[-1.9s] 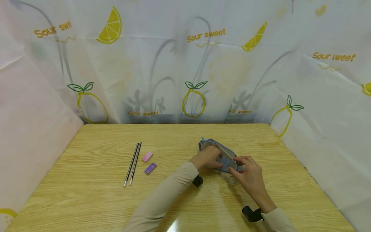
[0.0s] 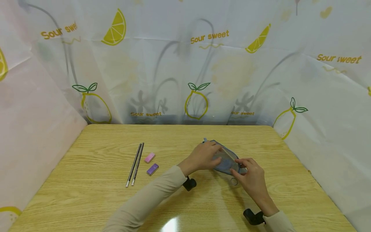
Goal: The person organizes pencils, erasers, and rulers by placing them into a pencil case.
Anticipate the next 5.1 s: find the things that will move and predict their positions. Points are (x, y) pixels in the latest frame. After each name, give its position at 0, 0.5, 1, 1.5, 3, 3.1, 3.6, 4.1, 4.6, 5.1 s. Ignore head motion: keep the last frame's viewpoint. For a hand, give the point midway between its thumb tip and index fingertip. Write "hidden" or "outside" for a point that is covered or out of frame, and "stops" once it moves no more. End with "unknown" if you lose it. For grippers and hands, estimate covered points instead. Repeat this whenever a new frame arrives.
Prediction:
left hand: (219, 156) (217, 154) (214, 151) (210, 149) (181, 147) (179, 148) (168, 151) (158, 156) (153, 164) (152, 167)

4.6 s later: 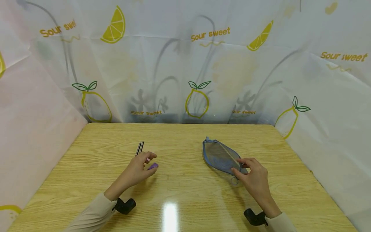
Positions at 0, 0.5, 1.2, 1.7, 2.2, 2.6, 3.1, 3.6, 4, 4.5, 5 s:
purple eraser: (153, 168) (153, 168) (153, 167) (153, 168) (156, 168) (159, 167) (165, 165) (169, 163) (174, 162) (179, 161) (185, 159)
left hand: (153, 164) (152, 167) (151, 168) (152, 170) (155, 170) (159, 168) (164, 167) (168, 164) (173, 163) (178, 163) (185, 161)

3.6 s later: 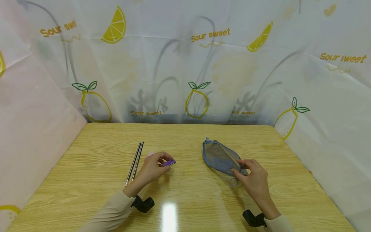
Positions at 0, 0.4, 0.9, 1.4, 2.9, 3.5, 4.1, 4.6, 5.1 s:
purple eraser: (169, 163) (173, 162) (178, 161) (185, 160) (209, 155) (214, 155) (216, 155) (218, 157) (219, 159)
left hand: (168, 165) (173, 164) (178, 163) (185, 161) (209, 156) (214, 156) (217, 158) stops

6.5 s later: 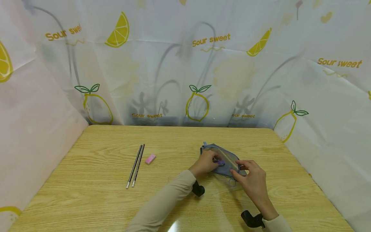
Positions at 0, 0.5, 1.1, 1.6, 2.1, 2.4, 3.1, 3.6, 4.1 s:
left hand: (217, 163) (216, 163) (216, 163) (211, 159) (203, 157) (197, 156) (189, 151) (181, 147) (171, 142)

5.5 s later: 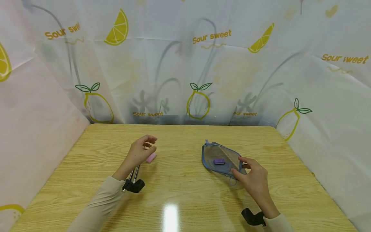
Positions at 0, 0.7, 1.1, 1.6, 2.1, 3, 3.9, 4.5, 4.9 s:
pink eraser: (151, 158) (151, 158) (151, 158) (152, 157) (152, 156) (153, 155) (158, 152) (162, 151) (164, 151)
left hand: (153, 144) (150, 150) (151, 151) (152, 154) (152, 156) (153, 154) (157, 153) (161, 152) (164, 153)

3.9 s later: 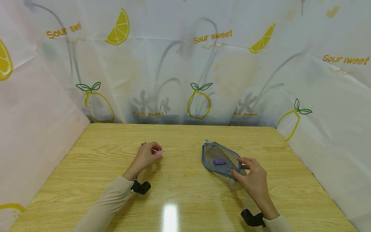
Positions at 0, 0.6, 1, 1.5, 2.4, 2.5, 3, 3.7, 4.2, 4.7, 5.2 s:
pink eraser: (159, 152) (163, 151) (165, 151) (169, 150) (178, 149) (179, 148) (183, 149) (190, 149) (196, 150) (203, 152) (210, 153)
left hand: (158, 153) (162, 152) (164, 152) (169, 151) (178, 150) (178, 150) (181, 150) (188, 151) (195, 151) (202, 154) (208, 155)

